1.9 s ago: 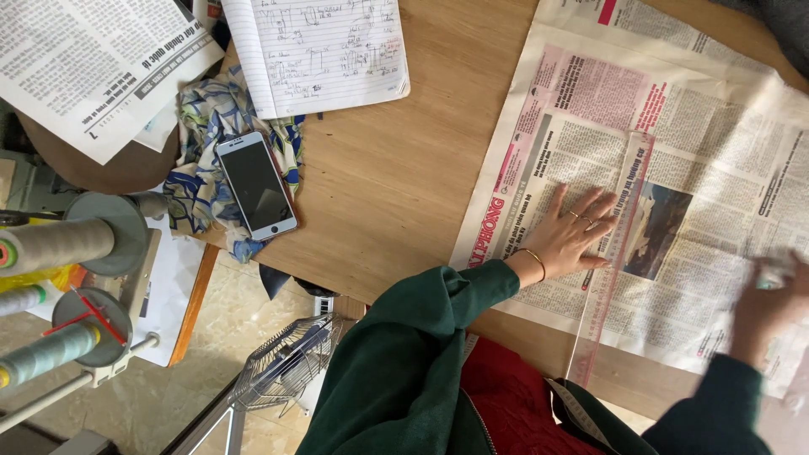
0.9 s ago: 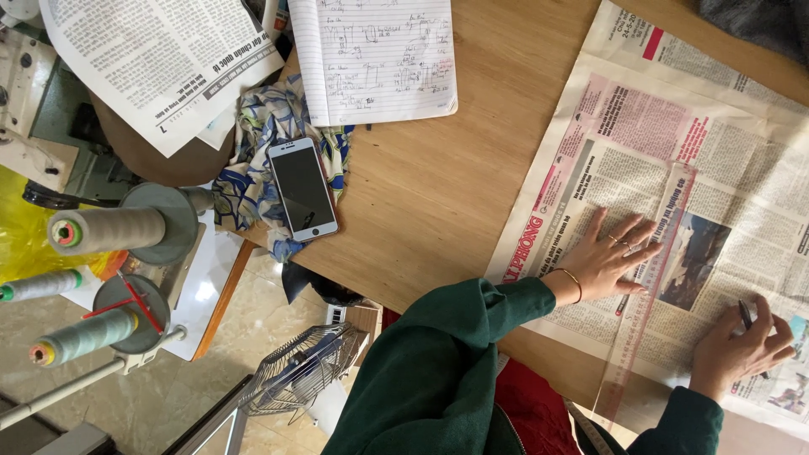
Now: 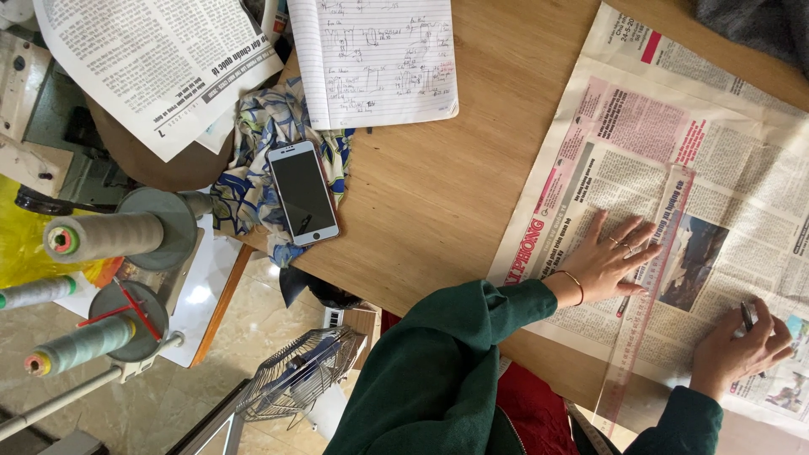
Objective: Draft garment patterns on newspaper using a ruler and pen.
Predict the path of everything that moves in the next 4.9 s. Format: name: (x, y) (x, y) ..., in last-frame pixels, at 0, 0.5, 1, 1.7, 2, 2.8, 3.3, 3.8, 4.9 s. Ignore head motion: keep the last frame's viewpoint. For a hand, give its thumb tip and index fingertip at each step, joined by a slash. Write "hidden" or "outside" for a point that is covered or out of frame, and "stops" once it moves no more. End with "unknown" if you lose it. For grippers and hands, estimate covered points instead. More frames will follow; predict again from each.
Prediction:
clear ruler with red markings: (646, 296) (646, 290) (642, 292) (629, 303) (649, 280) (650, 286) (650, 289) (638, 289) (620, 302)
black ballpoint pen: (751, 326) (751, 326) (643, 348) (592, 430) (624, 406) (624, 373) (626, 373) (616, 370) (782, 266)
left hand: (643, 292)/(662, 243) (643, 291)/(662, 241) (644, 287)/(657, 242) (650, 281)/(663, 238) (652, 286)/(666, 244) (657, 279)/(668, 238) (664, 280)/(671, 234) (654, 279)/(664, 236) (630, 293)/(662, 224)
right hand: (743, 314)/(755, 300) (742, 313)/(754, 298) (628, 349)/(661, 336) (573, 413)/(601, 405) (602, 386)/(631, 374) (612, 365)/(639, 342) (611, 360)/(642, 342) (602, 353)/(633, 339) (763, 260)/(759, 247)

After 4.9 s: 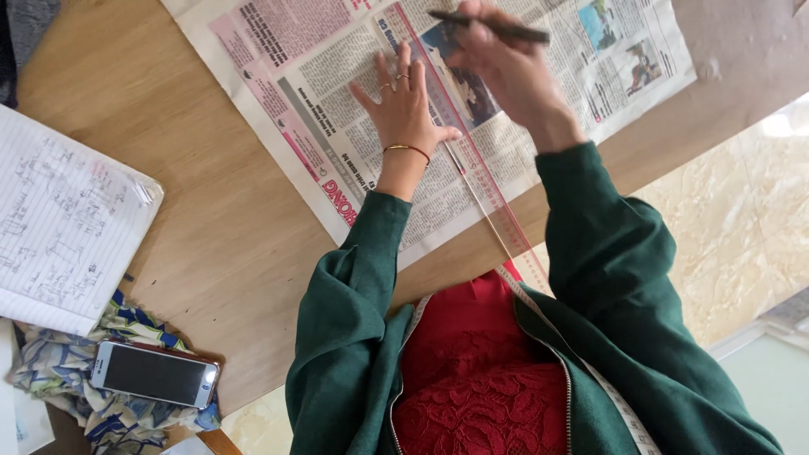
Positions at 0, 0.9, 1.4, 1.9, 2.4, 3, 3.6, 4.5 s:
clear ruler with red markings: (460, 152) (453, 130) (457, 124) (455, 140) (436, 147) (271, 310) (360, 247) (364, 273)
black ballpoint pen: (490, 25) outside outside (505, 197) (503, 199) (392, 124) (393, 130) (387, 137)
left hand: (461, 135)/(418, 57) (466, 127)/(423, 42) (467, 130)/(429, 45) (462, 135)/(417, 52) (462, 196)/(458, 170) (276, 330)/(253, 321) (412, 304)/(404, 300) (381, 288)/(369, 281)
right hand: (472, 37)/(461, 27) outside outside (487, 223)/(507, 198) (473, 193)/(466, 191) (383, 111)/(367, 139) (380, 125)/(371, 136) (373, 137)/(372, 144)

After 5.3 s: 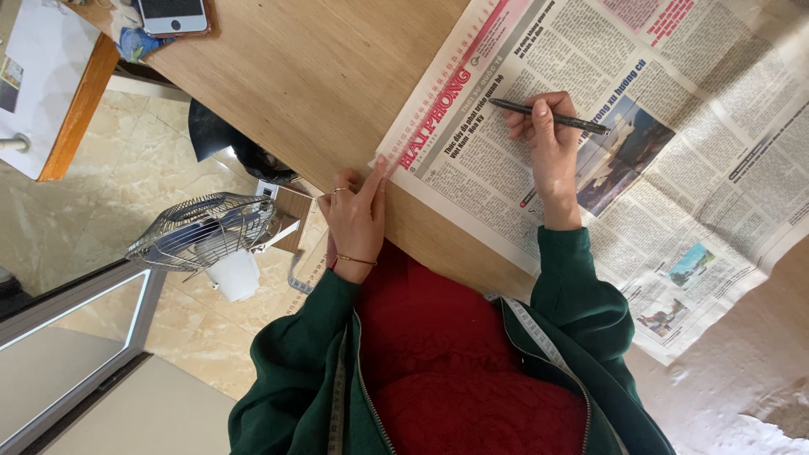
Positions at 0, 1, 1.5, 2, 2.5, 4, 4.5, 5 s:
clear ruler with red markings: (387, 154) (408, 135) (408, 135) (402, 141) stops

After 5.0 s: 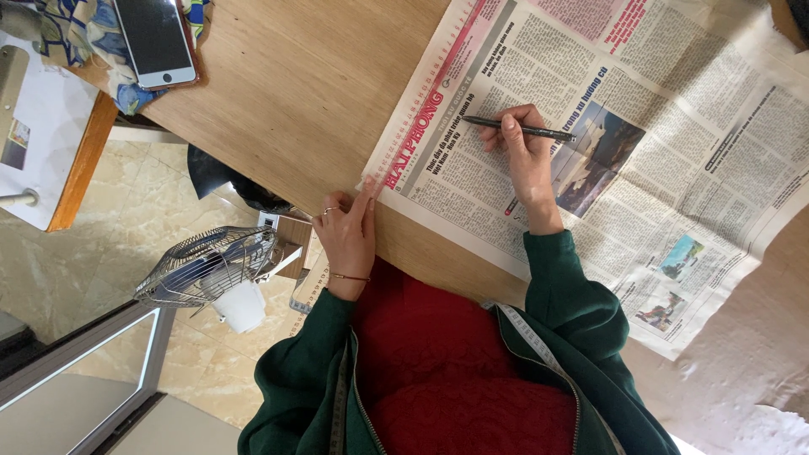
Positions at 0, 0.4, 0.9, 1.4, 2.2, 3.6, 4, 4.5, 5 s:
clear ruler with red markings: (383, 161) (383, 160) (391, 158) (393, 154) (394, 151) (490, 80) (474, 62) (459, 82) (459, 94)
black ballpoint pen: (518, 128) (518, 127) outside outside hidden (635, 114) (686, 119) (656, 161) (634, 164)
left hand: (370, 202)/(372, 184) (370, 202)/(373, 183) (372, 202)/(372, 179) (372, 200)/(372, 175) (372, 198)/(373, 174) (370, 25)/(369, 29) (358, 22)/(348, 13) (368, 29)/(354, 21) (372, 40)/(359, 34)
right hand: (510, 114)/(498, 118) (510, 111)/(496, 119) outside outside unknown

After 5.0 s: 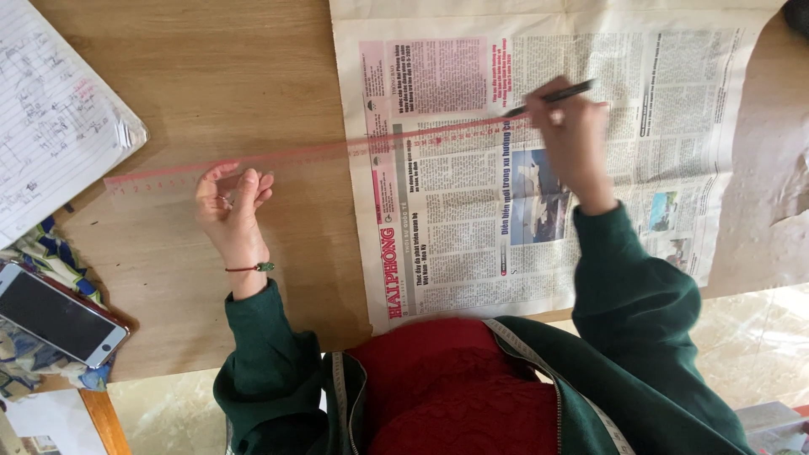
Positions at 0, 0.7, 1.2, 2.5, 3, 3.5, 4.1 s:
clear ruler with red markings: (354, 154) (371, 153) (345, 167) (496, 267) (522, 259) (540, 242) (554, 230)
black ballpoint pen: (550, 97) (431, 117) (546, 203) (652, 385) (552, 337) (577, 312) (585, 308)
left hand: (250, 169)/(236, 169) (259, 172)/(244, 167) (212, 205)/(203, 202) (432, 194)/(432, 183) (516, 234)/(520, 223) (531, 217)/(529, 217) (531, 209)/(527, 168)
right hand: (525, 98)/(528, 101) (404, 122)/(415, 127) (511, 213)/(524, 204) (672, 429)/(651, 404) (515, 350)/(537, 338) (535, 308)/(566, 289) (550, 302)/(575, 285)

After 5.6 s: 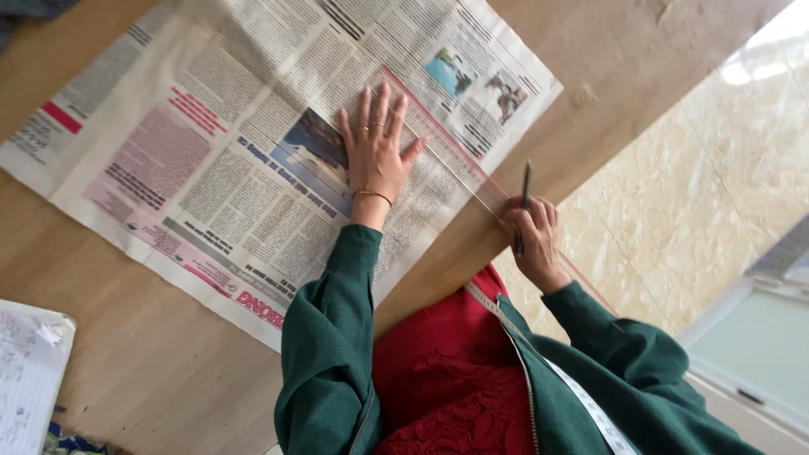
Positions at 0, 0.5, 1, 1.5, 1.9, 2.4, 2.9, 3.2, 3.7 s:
clear ruler with red markings: (490, 196) (495, 188) (493, 183) (492, 179) (491, 179) (481, 177) (478, 173) stops
black ballpoint pen: (522, 209) (519, 192) (515, 183) (515, 180) (514, 180) (518, 133) (488, 79) (455, 50) (455, 49)
left hand: (427, 135)/(404, 93) (424, 131)/(397, 86) (424, 129)/(390, 83) stops
right hand: (499, 223)/(506, 218) (496, 202)/(504, 205) (491, 194)/(501, 195) (490, 191)/(500, 192) (490, 191)/(499, 193) (506, 151)/(509, 112) (469, 75)/(458, 71) (438, 51)/(424, 51) (437, 50)/(426, 51)

